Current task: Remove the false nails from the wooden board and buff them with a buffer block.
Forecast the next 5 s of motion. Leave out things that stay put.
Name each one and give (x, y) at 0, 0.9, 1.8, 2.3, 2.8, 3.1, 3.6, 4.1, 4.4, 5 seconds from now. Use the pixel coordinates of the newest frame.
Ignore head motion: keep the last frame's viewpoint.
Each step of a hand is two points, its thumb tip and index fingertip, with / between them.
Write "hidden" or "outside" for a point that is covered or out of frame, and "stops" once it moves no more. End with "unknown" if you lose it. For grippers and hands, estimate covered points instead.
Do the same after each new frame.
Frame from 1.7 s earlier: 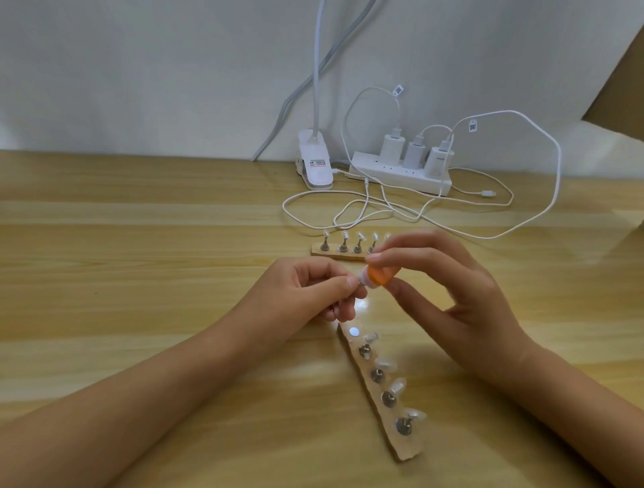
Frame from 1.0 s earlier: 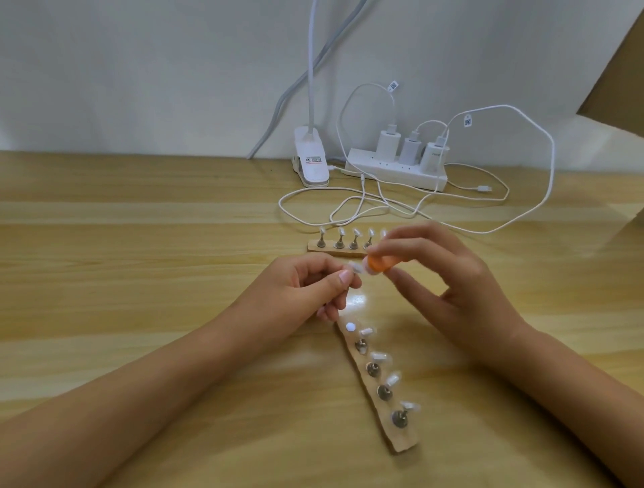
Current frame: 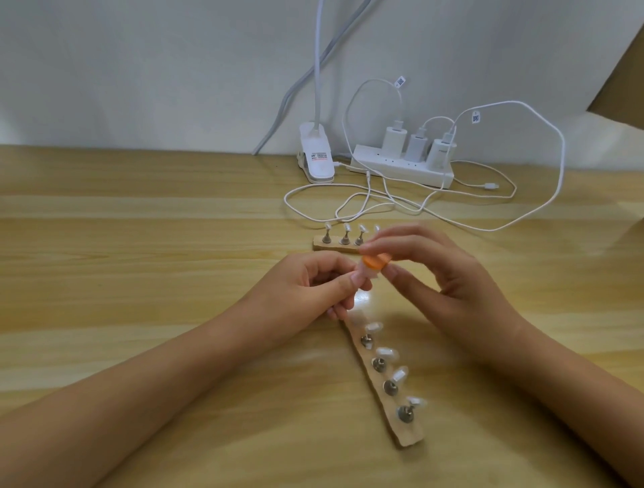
orange and pink buffer block: (374, 263) (388, 260) (381, 265) (381, 262) (382, 267) (380, 265) (377, 267) (375, 275) (384, 264) (384, 252)
left hand: (366, 274)/(373, 286) (357, 267)/(367, 282) (359, 280)/(361, 282) (359, 278)/(363, 282) (362, 275)/(370, 277) (366, 277)/(373, 282) (365, 279)/(372, 282) (368, 278)/(372, 282) (364, 271)/(371, 270) (357, 278)/(370, 277)
right hand: (383, 268)/(365, 251) (395, 265)/(381, 247) (394, 269)/(374, 246) (389, 268)/(373, 244) (391, 273)/(374, 252) (391, 270)/(373, 251) (392, 269)/(371, 253) (393, 271)/(372, 256) (391, 267)/(379, 244) (392, 260)/(378, 240)

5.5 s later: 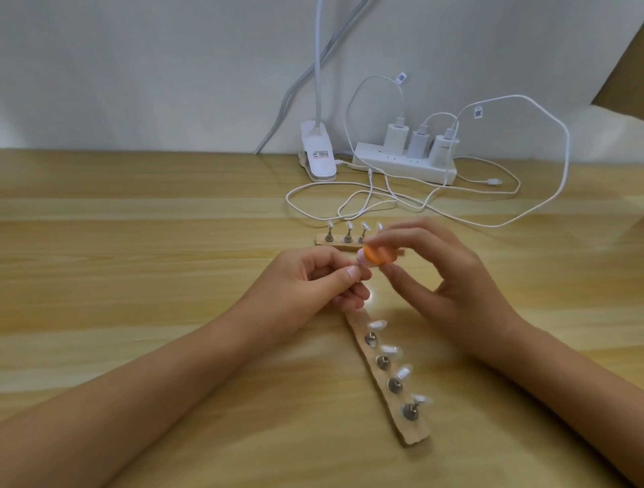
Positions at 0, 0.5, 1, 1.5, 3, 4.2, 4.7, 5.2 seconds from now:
orange and pink buffer block: (376, 255) (386, 249) (380, 255) (399, 247) (397, 254) (405, 254) (402, 249) (391, 247)
false nail on metal stand: (361, 264) (360, 261) (360, 262) (366, 263) (371, 268) (381, 284) (371, 266) (365, 261)
left hand: (356, 271)/(367, 278) (354, 269)/(367, 276) (357, 272)/(371, 280) (362, 275)/(373, 276) (365, 275)/(374, 277) (378, 291)/(382, 293) (366, 279)/(377, 276) (364, 275)/(371, 274)
right hand: (383, 264)/(372, 242) (387, 261)/(379, 235) (388, 262)/(374, 240) (395, 260)/(382, 236) (391, 265)/(385, 237) (402, 265)/(389, 248) (397, 262)/(391, 232) (382, 261)/(388, 234)

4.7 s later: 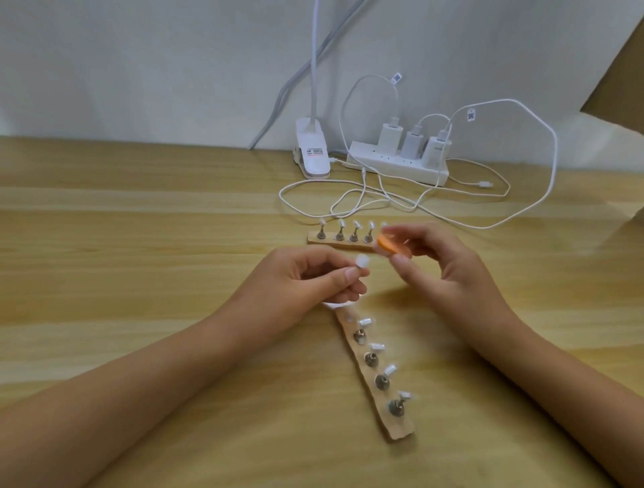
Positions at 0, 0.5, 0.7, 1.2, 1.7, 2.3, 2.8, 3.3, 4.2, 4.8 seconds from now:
orange and pink buffer block: (392, 247) (382, 244) (374, 251) (373, 255) (375, 252) (402, 246) (400, 247) (402, 233) (397, 241) (384, 259)
false nail on metal stand: (361, 263) (356, 258) (355, 258) (355, 259) (356, 261) (364, 272) (355, 299) (358, 286) hidden hidden
false nail on metal stand: (361, 331) (361, 331) (361, 331) (361, 331) (361, 331) (361, 331) (361, 331) (361, 331) (359, 279) (370, 281)
wooden nail holder board: (373, 370) (373, 370) (373, 370) (373, 370) (373, 370) (373, 370) (373, 370) (375, 341) stops
left hand: (356, 275)/(367, 273) (354, 271)/(361, 271) (355, 270)/(363, 269) (354, 272)/(359, 276) (354, 275)/(356, 280) (365, 283)/(374, 275) (356, 310)/(362, 304) (355, 303)/(347, 291) (358, 292)/(367, 287) (366, 290)/(380, 287)
right hand: (387, 259)/(382, 230) (372, 258)/(379, 231) (367, 260)/(372, 235) (362, 263)/(374, 243) (363, 263)/(377, 242) (399, 261)/(387, 240) (398, 258)/(387, 231) (397, 241)/(391, 226) (397, 250)/(389, 228) (392, 263)/(374, 244)

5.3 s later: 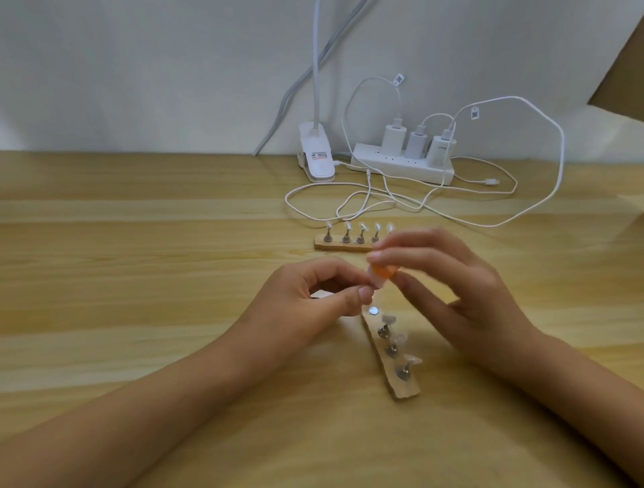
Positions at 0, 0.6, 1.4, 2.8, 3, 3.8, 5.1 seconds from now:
orange and pink buffer block: (381, 273) (397, 253) (394, 261) (399, 250) (382, 268) (381, 272) (385, 285)
left hand: (376, 294)/(380, 288) (373, 292)/(374, 280) (369, 297)/(369, 295) (371, 291)/(374, 292) (368, 287)/(376, 281) (365, 286)/(365, 285) (376, 288)/(372, 288)
right hand: (394, 270)/(377, 253) (400, 264)/(390, 239) (406, 264)/(385, 245) (400, 263)/(386, 239) (387, 274)/(379, 249) (387, 279)/(381, 252) (388, 290)/(373, 264)

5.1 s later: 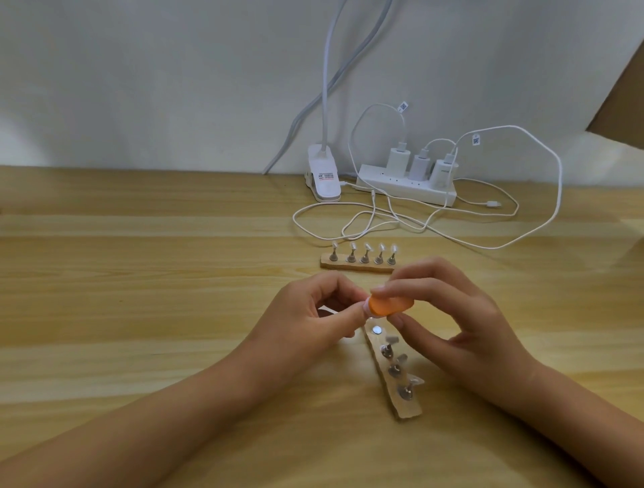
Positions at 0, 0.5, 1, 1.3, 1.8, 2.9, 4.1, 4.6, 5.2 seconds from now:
orange and pink buffer block: (388, 305) (384, 310) (384, 314) (400, 286) (388, 306) (400, 288) (412, 268) (414, 266) (417, 258)
false nail on metal stand: (367, 309) (371, 306) (375, 302) (378, 301) (368, 312) (379, 301) (384, 321) stops
false nail on metal stand: (388, 347) (388, 347) (388, 347) (388, 347) (388, 347) (388, 347) (388, 347) (394, 342) (379, 295)
left hand: (380, 308)/(376, 308) (373, 309)/(382, 306) (373, 313)/(384, 309) (372, 307)/(379, 303) (381, 313)/(382, 307) (373, 309)/(381, 307) (378, 320)/(383, 320) (401, 348)/(388, 342) (377, 305)/(380, 299)
right hand: (391, 310)/(377, 285) (400, 303)/(377, 285) (402, 302)/(377, 289) (406, 294)/(390, 258) (397, 307)/(376, 281) (402, 295)/(387, 269) (409, 277)/(409, 261) (412, 275)/(409, 256) (425, 268)/(413, 246)

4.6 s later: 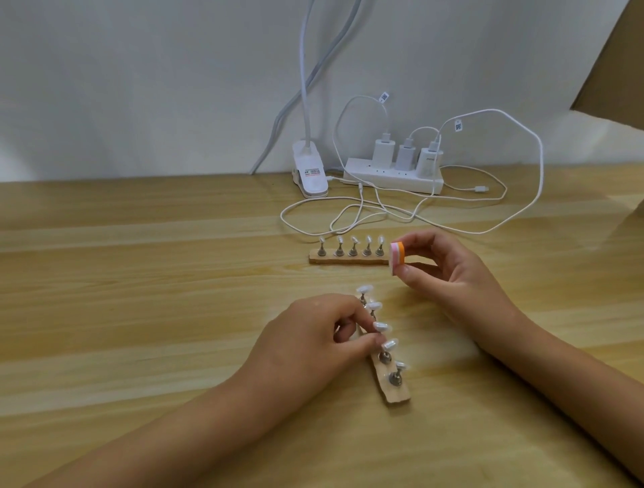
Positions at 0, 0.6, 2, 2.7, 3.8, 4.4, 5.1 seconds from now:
orange and pink buffer block: (397, 256) (398, 247) (372, 280) (376, 274) (370, 294) (393, 265) (374, 288)
false nail on metal stand: (380, 332) (362, 286) (364, 294) (362, 295) (356, 304) (360, 294) (358, 302)
left hand: (387, 337)/(375, 333) (361, 297)/(363, 290) (362, 301)/(364, 300) (358, 300)/(364, 296) (364, 303)/(373, 302) (359, 299)/(361, 301) (362, 304)/(370, 303)
right hand: (395, 264)/(392, 247) (407, 257)/(394, 236) (374, 291)/(359, 259) (377, 286)/(362, 252) (379, 294)/(361, 280) (393, 277)/(385, 236) (379, 294)/(363, 270)

